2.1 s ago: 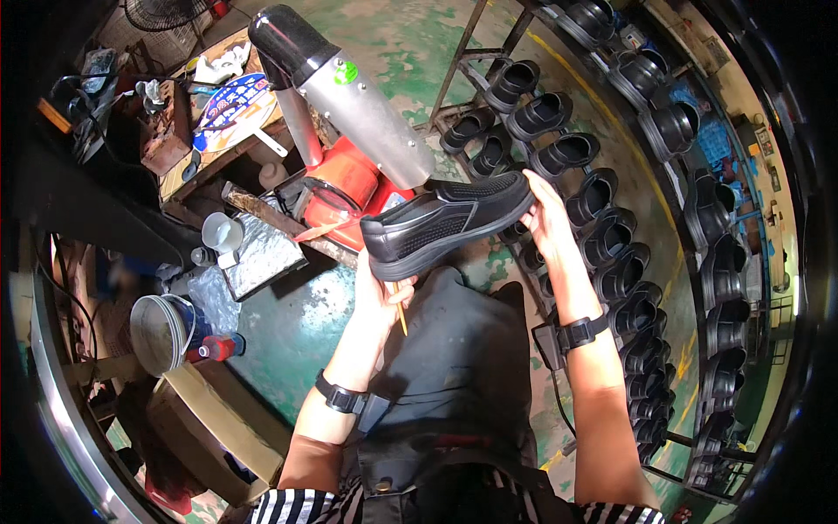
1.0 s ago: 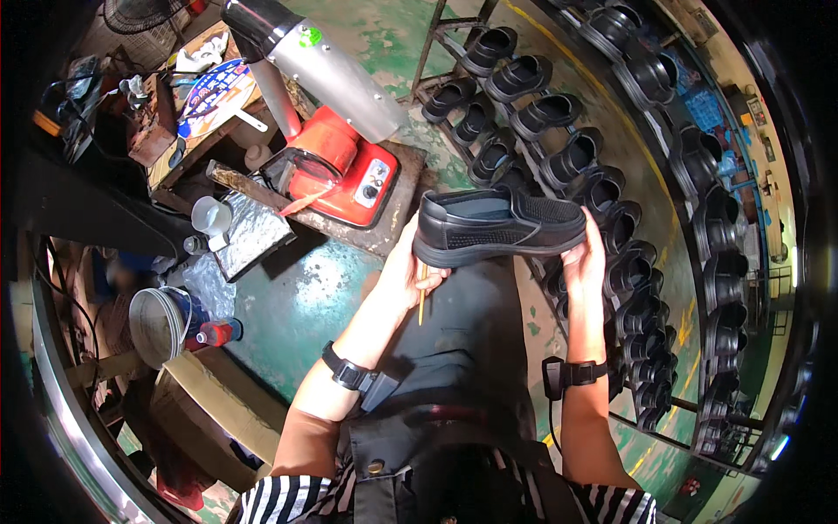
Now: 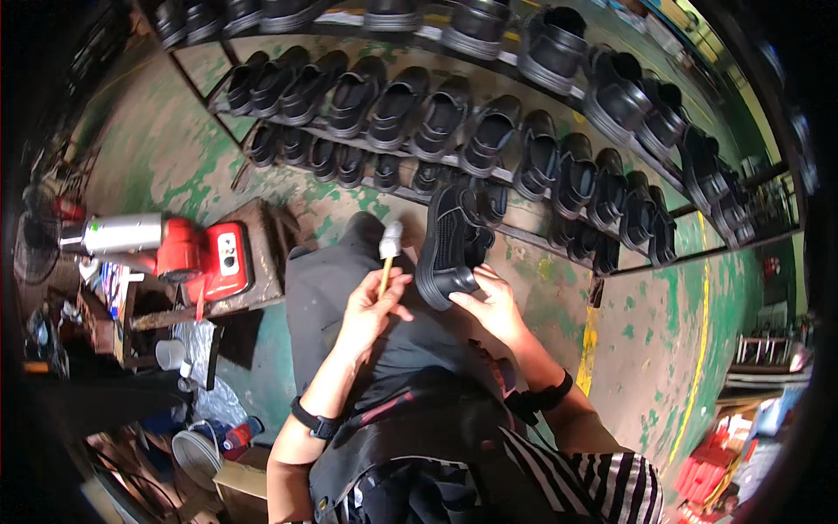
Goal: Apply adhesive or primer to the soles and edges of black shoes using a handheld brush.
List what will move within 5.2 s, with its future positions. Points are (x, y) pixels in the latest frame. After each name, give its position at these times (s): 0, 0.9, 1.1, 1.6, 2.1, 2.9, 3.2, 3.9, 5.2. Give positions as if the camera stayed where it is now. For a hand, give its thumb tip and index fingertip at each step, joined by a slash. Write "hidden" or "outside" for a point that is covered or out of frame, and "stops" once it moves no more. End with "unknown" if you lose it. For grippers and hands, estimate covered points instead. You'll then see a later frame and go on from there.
wooden brush with white wrapped tip: (386, 269) (388, 273) (384, 275) (355, 278) (307, 307) (250, 306) (265, 333) (260, 321) (268, 315)
black slip-on shoe: (453, 244) (531, 215) (525, 220) stops
black slip-on shoe: hidden hidden (490, 214) (469, 245) (297, 235) (241, 253) (260, 247) (246, 235) (259, 227)
left hand: (397, 284)/(402, 271) (395, 286)/(401, 284) (389, 284)/(399, 288) (360, 290)/(371, 287) (287, 290)/(307, 279) (229, 304)/(252, 281) (221, 294)/(243, 273) (217, 285)/(234, 265) (223, 279)/(243, 258)
right hand: (454, 299)/(455, 283) (517, 241)/(519, 217) (488, 244)/(497, 218) (472, 280)/(475, 275) (323, 299)/(330, 286) (250, 236)/(249, 232) (278, 154)/(270, 159) (270, 150)/(268, 146) (289, 140)/(278, 139)

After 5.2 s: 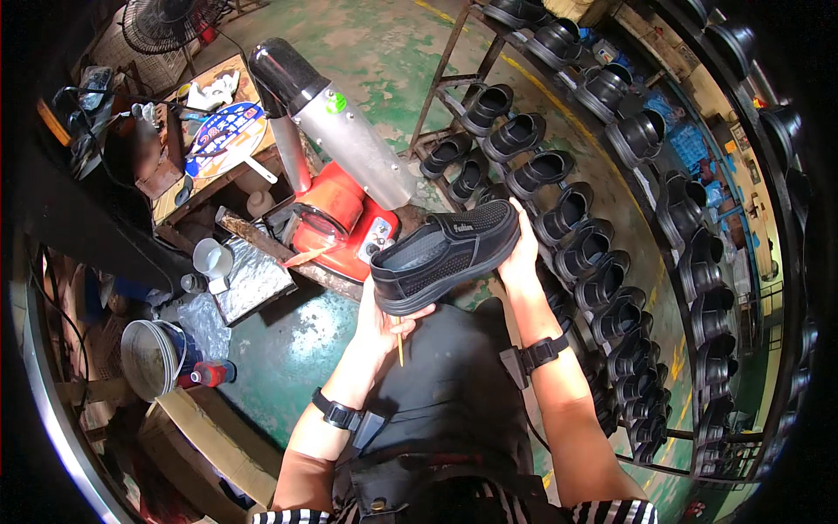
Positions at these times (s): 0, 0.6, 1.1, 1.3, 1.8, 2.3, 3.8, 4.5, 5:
wooden brush with white wrapped tip: (399, 341) (431, 329) (442, 350) (457, 375) (487, 387) (487, 389) (477, 393) (413, 358) (431, 361)
black slip-on shoe: (445, 257) (488, 288) (516, 347) (500, 378) (496, 376) (496, 377) (496, 379) (485, 382) (539, 367)
left hand: (375, 270)/(412, 271) (449, 339)/(445, 303) (435, 358)/(437, 348) (447, 383)/(448, 373) (474, 389)/(474, 379) (478, 397)/(477, 385) (468, 402)/(465, 393) (404, 371)/(398, 363) (420, 375)/(417, 366)
right hand: (520, 211)/(509, 198) (547, 324)/(508, 305) (514, 372)/(520, 365) (499, 396)/(512, 389) (489, 404)/(504, 403) (486, 403)/(501, 395) (486, 407)/(502, 391) (489, 413)/(492, 399) (563, 390)/(558, 381)

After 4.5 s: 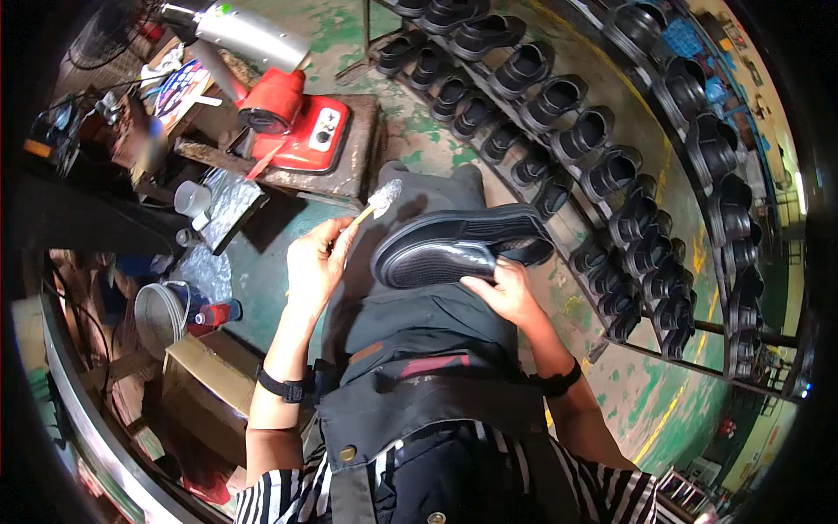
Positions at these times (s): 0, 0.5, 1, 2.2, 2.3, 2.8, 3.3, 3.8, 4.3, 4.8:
wooden brush with white wrapped tip: (360, 219) (382, 220) (419, 228) (436, 228) (438, 227) (439, 230) (454, 253) (448, 225) (439, 243) (441, 264)
black slip-on shoe: (458, 246) (517, 221) (546, 257) (573, 231) stops
black slip-on shoe: (553, 195) (553, 195) (553, 195) (538, 217) (534, 217) (504, 224) stops
left hand: (352, 234)/(347, 227) (372, 237)/(369, 229) (410, 239)/(409, 233) (433, 233)/(436, 234) (434, 232)/(437, 237) (429, 245)/(435, 242) (445, 263)/(449, 247) (440, 239)/(448, 219) (430, 255)/(437, 239) (430, 270)/(442, 251)
right hand: (469, 281)/(469, 264) (549, 244)/(541, 234) (577, 253)/(574, 256) (528, 238)/(531, 232) (525, 231)/(529, 228) (534, 218)/(523, 219) (513, 227)/(501, 223) (509, 242)/(499, 236) (505, 247)/(495, 242) (511, 238)/(501, 234)

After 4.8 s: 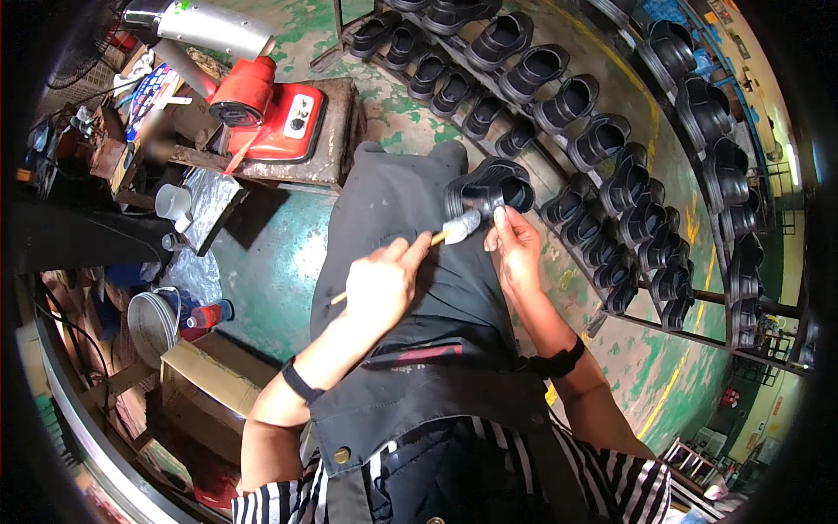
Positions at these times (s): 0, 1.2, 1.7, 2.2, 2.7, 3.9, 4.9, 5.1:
wooden brush with white wrapped tip: (426, 244) (407, 208) (404, 219) (385, 211) (342, 192) (313, 179) (333, 222) (326, 209)
black slip-on shoe: (488, 194) (494, 192) (488, 192) (467, 192) (370, 122) (348, 89) (334, 111) (365, 122)
left hand: (415, 250)/(425, 230) (405, 218)/(405, 204) (401, 229)/(399, 214) (393, 227)/(397, 224) (328, 175)/(357, 172) (277, 124)/(312, 108) (288, 167)/(325, 153) (304, 169)/(343, 156)
right hand: (498, 212)/(487, 209) (469, 212)/(474, 211) (469, 231)/(478, 204) (459, 258)/(489, 246) (390, 201)/(392, 183) (428, 36)/(418, 33) (396, 29)/(391, 23) (440, 39)/(420, 33)

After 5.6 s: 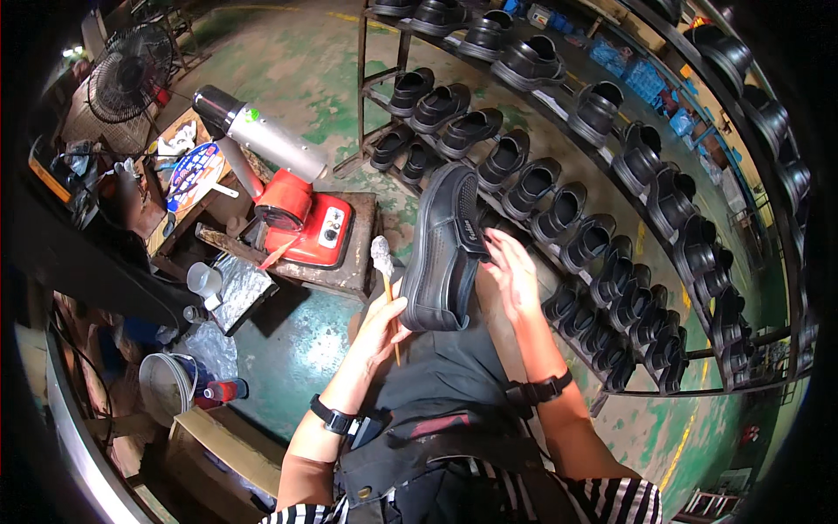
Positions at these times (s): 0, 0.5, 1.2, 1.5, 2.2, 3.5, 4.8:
wooden brush with white wrapped tip: (389, 295) (462, 307) (446, 316) (444, 318) (426, 298) (361, 320) (355, 294)
black slip-on shoe: (443, 248) (509, 301) (528, 284) (531, 282) (538, 279) stops
black slip-on shoe: (518, 247) (518, 247) (518, 247) (511, 248) (487, 255) (392, 244) (368, 216)
left hand: (403, 300)/(415, 280) (461, 314)/(466, 315) (448, 321)/(456, 329) (447, 321)/(455, 332) (430, 290)/(443, 293) (328, 260)/(365, 257) (322, 252)/(342, 246)
right hand: (506, 244)/(495, 233) (501, 331)/(496, 322) (518, 282)/(531, 273) (499, 273)/(505, 273) (490, 300)/(494, 291) (439, 177)/(413, 182) (414, 142)/(403, 149)

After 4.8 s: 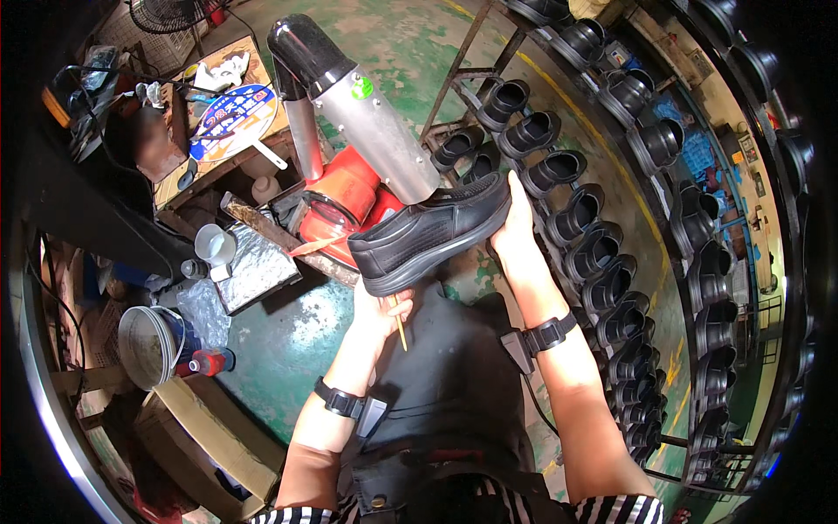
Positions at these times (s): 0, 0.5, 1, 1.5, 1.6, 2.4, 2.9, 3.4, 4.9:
wooden brush with white wrapped tip: (398, 321) (403, 323) (415, 296) (432, 325) (438, 334) (457, 360) (477, 355) (446, 388) (487, 356)
black slip-on shoe: (432, 234) (424, 230) (466, 267) (492, 308) (499, 316) (523, 345) (534, 381) (532, 410) (516, 410)
left hand: (371, 261)/(397, 264) (383, 272)/(406, 273) (411, 277)/(440, 271) (446, 330)/(455, 303) (454, 341)/(462, 310) (478, 378)/(477, 340) (477, 369)/(474, 373) (453, 394)/(446, 381) (499, 374)/(493, 373)
right hand: (512, 173)/(493, 173) (496, 154)/(486, 157) (526, 228)/(515, 221) (512, 338)/(513, 325) (512, 343)/(516, 335) (557, 363)/(535, 342) (555, 360)/(525, 361) (558, 385)/(532, 387) (525, 391)/(515, 378)

